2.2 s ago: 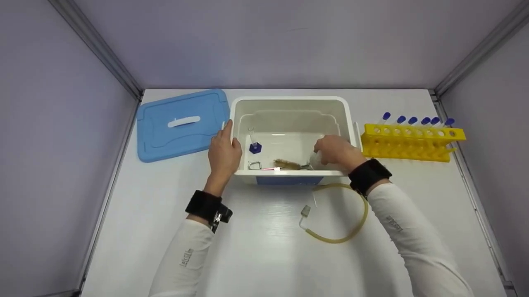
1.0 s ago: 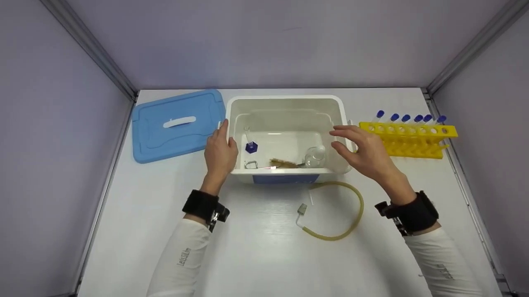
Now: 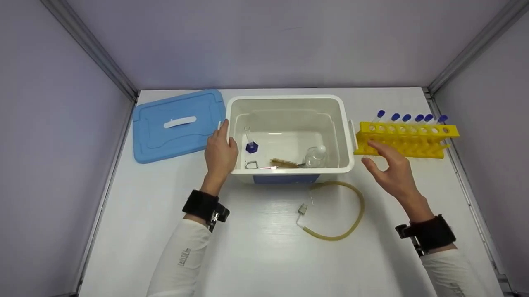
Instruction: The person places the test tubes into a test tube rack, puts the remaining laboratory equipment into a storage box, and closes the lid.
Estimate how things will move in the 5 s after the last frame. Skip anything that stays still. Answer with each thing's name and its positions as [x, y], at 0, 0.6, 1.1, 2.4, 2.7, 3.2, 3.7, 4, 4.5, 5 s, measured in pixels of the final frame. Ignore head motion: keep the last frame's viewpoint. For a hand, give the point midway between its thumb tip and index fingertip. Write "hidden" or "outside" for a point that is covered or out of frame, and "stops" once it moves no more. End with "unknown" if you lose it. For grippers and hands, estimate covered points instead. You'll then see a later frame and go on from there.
yellow rubber tubing with stopper and glass ends: [361, 211] [361, 211] [361, 211] [360, 212] [358, 210] [343, 200] [338, 199] [334, 201] [329, 198] [326, 196]
right hand: [365, 151] [350, 176] [342, 195] [341, 217] [341, 217] [342, 204] [340, 201] [339, 200] [335, 198] [330, 193]

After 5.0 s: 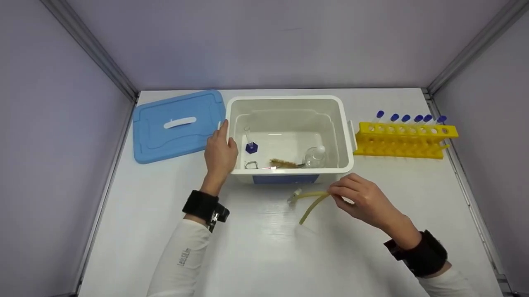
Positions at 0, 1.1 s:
yellow rubber tubing with stopper and glass ends: [326, 196] [322, 152]
right hand: [329, 193] [330, 148]

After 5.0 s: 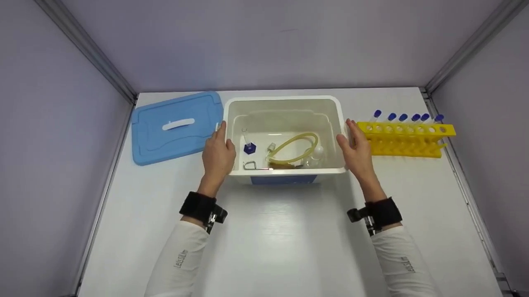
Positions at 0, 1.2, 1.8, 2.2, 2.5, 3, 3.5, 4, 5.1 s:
blue box lid with white handle: [178, 127] [178, 127] [178, 127] [179, 126] [178, 129] [176, 137] [176, 147] [177, 160] [176, 164]
left hand: [228, 129] [196, 134] [187, 154] [186, 156] [186, 157] [190, 165] [194, 171] [202, 176] [191, 168]

